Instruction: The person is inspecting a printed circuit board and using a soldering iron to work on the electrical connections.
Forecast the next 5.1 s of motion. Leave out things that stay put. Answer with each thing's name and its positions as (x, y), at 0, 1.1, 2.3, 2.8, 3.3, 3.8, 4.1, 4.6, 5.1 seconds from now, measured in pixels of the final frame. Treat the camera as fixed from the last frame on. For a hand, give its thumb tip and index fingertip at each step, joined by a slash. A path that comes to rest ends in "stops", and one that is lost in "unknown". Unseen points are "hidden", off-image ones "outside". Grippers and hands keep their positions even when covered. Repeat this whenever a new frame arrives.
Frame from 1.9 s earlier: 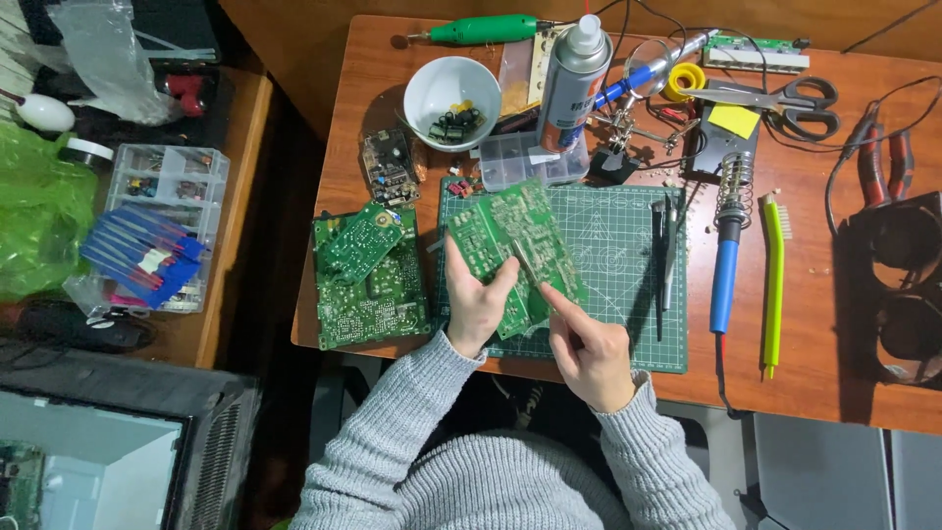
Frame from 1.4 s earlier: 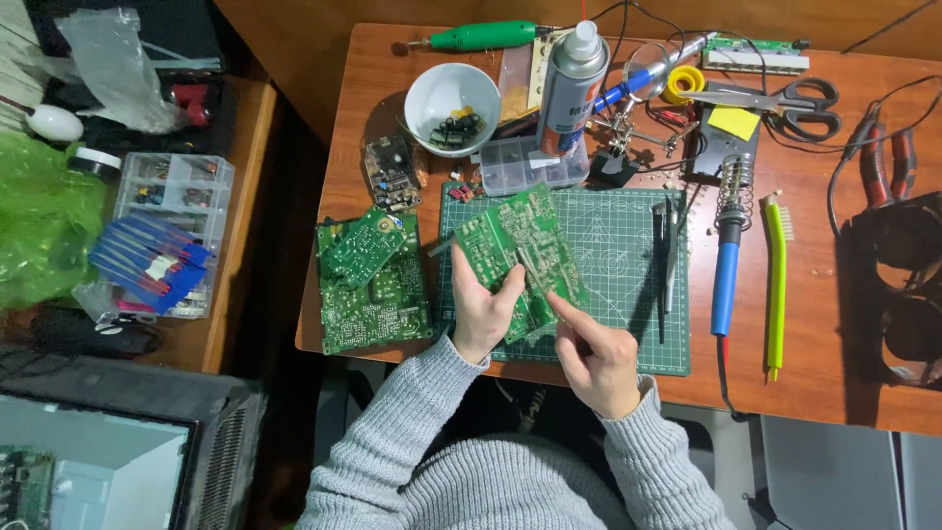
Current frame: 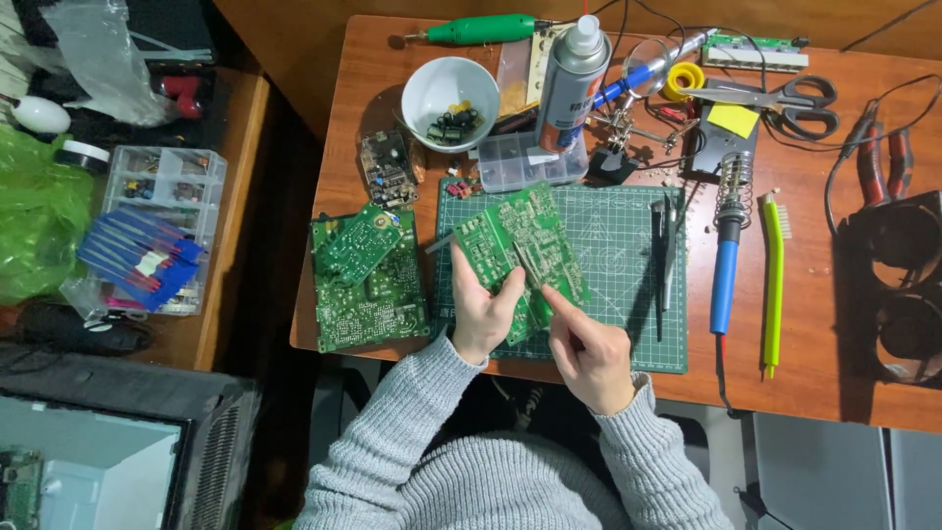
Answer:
left hand: (509, 279)/(466, 234) (518, 273)/(479, 220) (517, 268)/(470, 215) (517, 268)/(478, 216) (508, 278)/(465, 237) (516, 278)/(477, 231) (515, 282)/(469, 236) (510, 273)/(466, 225) (508, 279)/(464, 234)

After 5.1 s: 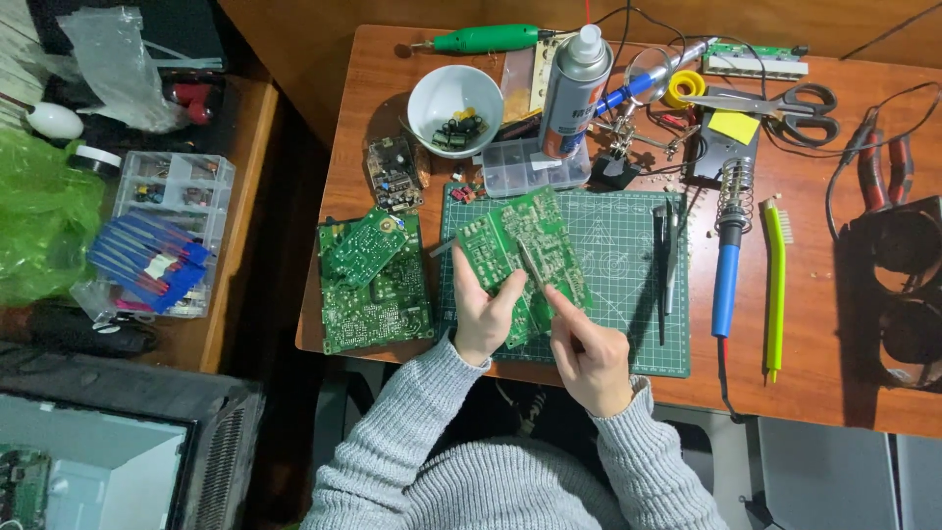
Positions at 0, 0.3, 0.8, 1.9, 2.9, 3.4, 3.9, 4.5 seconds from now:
green rectangular circuit board: (524, 262) (520, 260) (523, 261) (519, 261) (516, 260) (518, 263) (520, 261) (534, 278)
red-handled needle file: (540, 284) (561, 291) (545, 286) (541, 286) (545, 294) (541, 290) (551, 293) (586, 283)
left hand: (510, 282)/(467, 237) (507, 282)/(463, 240) (510, 283)/(468, 240) (507, 282)/(466, 238) (506, 269)/(467, 224) (509, 271)/(473, 224) (507, 271)/(474, 224) (529, 272)/(512, 226)
right hand: (559, 325)/(543, 293) (567, 323)/(563, 291) (559, 325)/(547, 292) (556, 325)/(543, 291) (563, 324)/(551, 296) (559, 321)/(544, 294) (568, 318)/(553, 297) (602, 295)/(594, 284)

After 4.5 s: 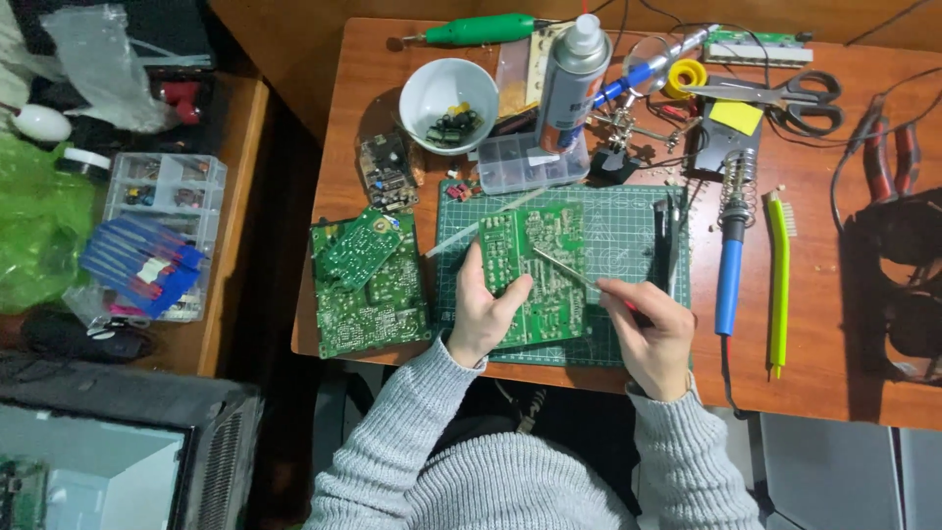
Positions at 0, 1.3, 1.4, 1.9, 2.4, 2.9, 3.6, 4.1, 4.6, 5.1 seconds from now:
green rectangular circuit board: (533, 277) (538, 287) (540, 286) (544, 289) (540, 286) (537, 289) (540, 289) (544, 289) (537, 263) (532, 250)
red-handled needle file: (586, 281) (589, 279) (590, 279) (591, 281) (594, 278) (619, 277) (597, 281) (593, 279) (597, 282) (578, 283)
left hand: (527, 271)/(509, 224) (526, 290)/(522, 262) (525, 290)/(522, 261) (527, 294)/(524, 270) (523, 290)/(519, 273) (521, 291)/(518, 271) (523, 292)/(519, 266) (526, 284)/(524, 258) (521, 270)/(501, 222) (520, 275)/(485, 219)
right hand: (603, 293)/(594, 283) (620, 279)/(605, 276) (620, 277)/(608, 275) (616, 281)/(604, 277) (620, 279)/(609, 275) (641, 280)/(630, 273) (621, 282)/(611, 276) (616, 281)/(606, 275) (613, 289)/(603, 280) (594, 293)/(584, 288)

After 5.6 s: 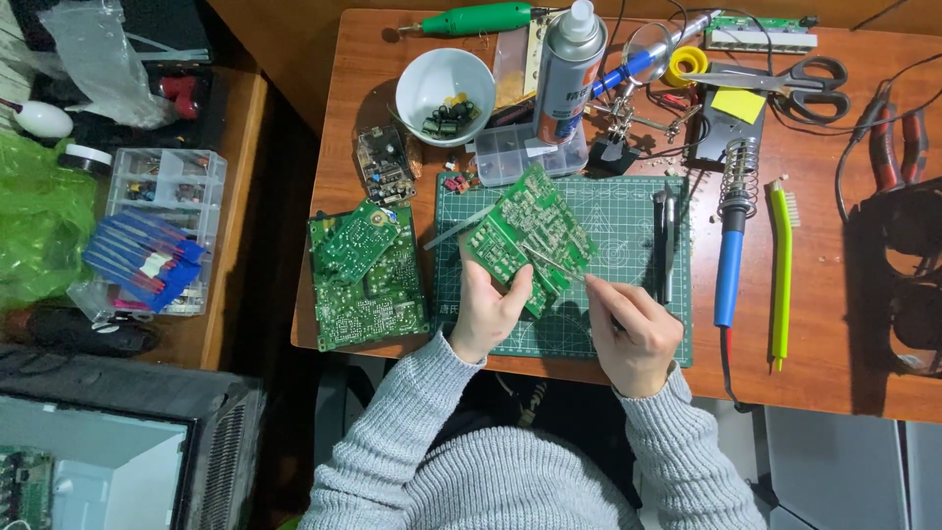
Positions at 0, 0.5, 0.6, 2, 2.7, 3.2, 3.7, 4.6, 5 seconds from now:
red-handled needle file: (577, 275) (573, 276) (573, 275) (599, 267) (558, 276) stops
left hand: (525, 271)/(489, 218) (523, 270)/(495, 222) (525, 270)/(497, 222) (502, 276)/(462, 231) (523, 263)/(501, 218) (511, 246)/(478, 208) (516, 257)/(491, 225) (512, 257)/(489, 227) (510, 250)/(480, 211)
right hand: (595, 285)/(585, 280) (595, 283)/(581, 277) (596, 284)/(580, 278) (619, 287)/(608, 269) (587, 291)/(571, 280) (574, 294)/(561, 280) (578, 292)/(566, 280) stops

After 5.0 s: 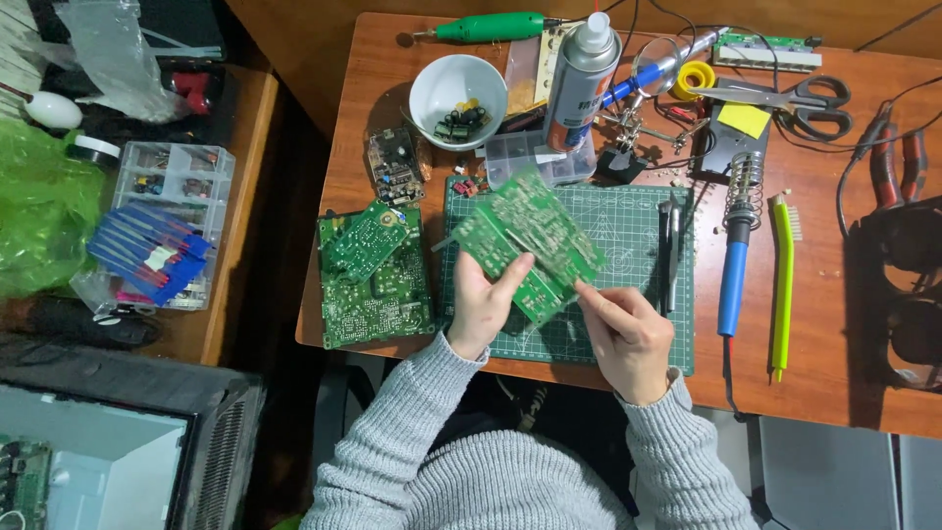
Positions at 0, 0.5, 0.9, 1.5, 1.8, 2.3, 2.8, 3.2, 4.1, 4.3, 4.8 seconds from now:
green rectangular circuit board: (530, 244) (526, 246) (522, 245) (516, 236) (518, 240) (519, 238) (522, 240) (523, 243) (514, 236) stops
left hand: (518, 254)/(489, 214) (531, 254)/(500, 208) (524, 255)/(488, 208) (523, 257)/(481, 208) (524, 258)/(484, 210) (524, 256)/(482, 206) (522, 262)/(488, 216) (524, 259)/(488, 212) (517, 257)/(475, 209) (514, 255)/(469, 207) (515, 256)/(467, 204)

